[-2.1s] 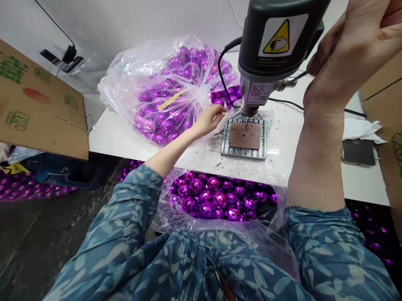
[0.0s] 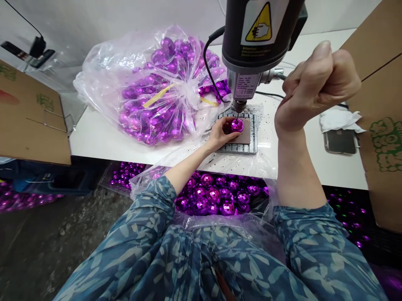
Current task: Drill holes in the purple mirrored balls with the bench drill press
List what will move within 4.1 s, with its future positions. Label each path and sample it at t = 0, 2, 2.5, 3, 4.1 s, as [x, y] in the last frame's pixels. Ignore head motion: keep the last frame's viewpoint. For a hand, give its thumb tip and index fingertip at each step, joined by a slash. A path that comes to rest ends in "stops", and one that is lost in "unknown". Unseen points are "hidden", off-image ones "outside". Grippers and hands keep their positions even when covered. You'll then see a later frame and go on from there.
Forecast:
drill press feed lever: [284, 78] hidden [289, 66] stops
purple mirrored ball: hidden hidden [216, 97] [208, 99] [236, 127]
left hand: [239, 134]/[235, 120] [211, 136]/[208, 142] [214, 96]/[217, 99] [214, 98]/[209, 93] [239, 133]/[234, 120]

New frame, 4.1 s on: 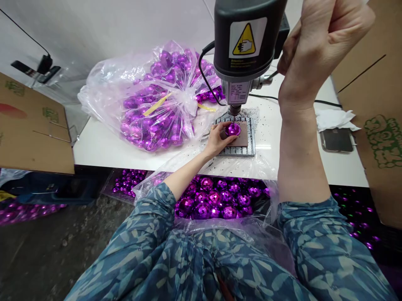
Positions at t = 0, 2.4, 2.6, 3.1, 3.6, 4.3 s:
drill press feed lever: [276, 73] [279, 69] [279, 70] [276, 71] [277, 71] [272, 85]
purple mirrored ball: hidden hidden [209, 99] [225, 128] [233, 129] [234, 130]
right hand: outside/[310, 32] outside/[315, 33] outside/[320, 34] outside/[316, 20] outside/[318, 25] [299, 69]/[293, 102]

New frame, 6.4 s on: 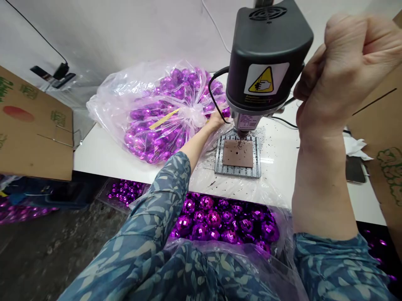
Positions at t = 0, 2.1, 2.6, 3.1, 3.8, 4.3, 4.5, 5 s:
drill press feed lever: [292, 100] hidden [286, 114] [283, 118] [286, 112] [289, 99] stops
left hand: [230, 114]/[227, 111] [239, 154]/[237, 141] [240, 154]/[237, 141] [241, 154]/[237, 140] [242, 153]/[237, 141] [235, 182]/[234, 177] [206, 134]/[211, 130] [212, 128]/[211, 121]

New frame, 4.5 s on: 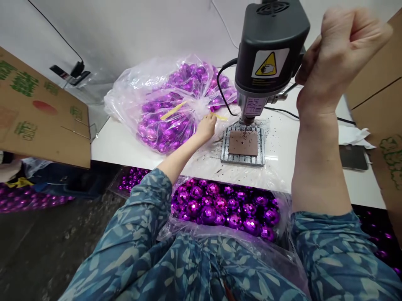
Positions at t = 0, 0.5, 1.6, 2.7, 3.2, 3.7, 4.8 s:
drill press feed lever: [293, 86] [292, 88] [292, 88] [285, 104] [290, 93] hidden [292, 87]
purple mirrored ball: hidden [216, 119] [244, 139] [244, 138] [244, 139] hidden hidden
left hand: [213, 126]/[218, 123] [219, 121]/[217, 114] [246, 144]/[243, 133] [247, 145]/[241, 135] [247, 144]/[241, 134] [236, 159]/[238, 155] [226, 127]/[227, 127]
right hand: [327, 10]/[327, 52] [330, 9]/[324, 49] [320, 11]/[332, 48] [299, 110]/[292, 130] [318, 32]/[320, 74] unknown

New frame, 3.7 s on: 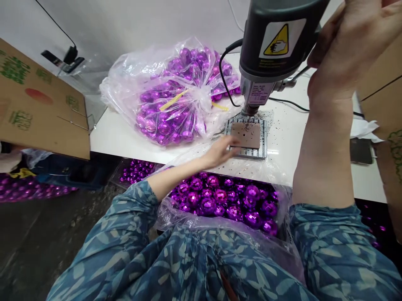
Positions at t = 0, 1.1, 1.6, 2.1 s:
purple mirrored ball: hidden [228, 124] [239, 129] [246, 132]
left hand: [237, 152]/[239, 147] [228, 118]/[229, 118] [242, 134]/[237, 124] [248, 139]/[245, 125]

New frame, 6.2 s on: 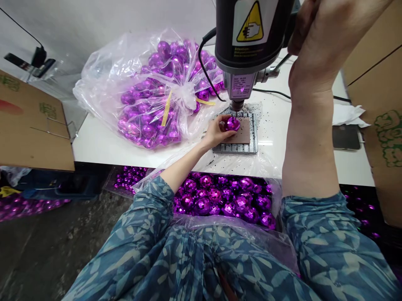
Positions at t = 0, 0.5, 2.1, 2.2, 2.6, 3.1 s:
drill press feed lever: hidden [282, 68] hidden [289, 54] [286, 56] [287, 57]
left hand: [236, 133]/[231, 118] [238, 135]/[234, 120] [227, 148]/[228, 148] [214, 127]/[219, 127] [198, 109]/[198, 105] [200, 101]/[201, 94]

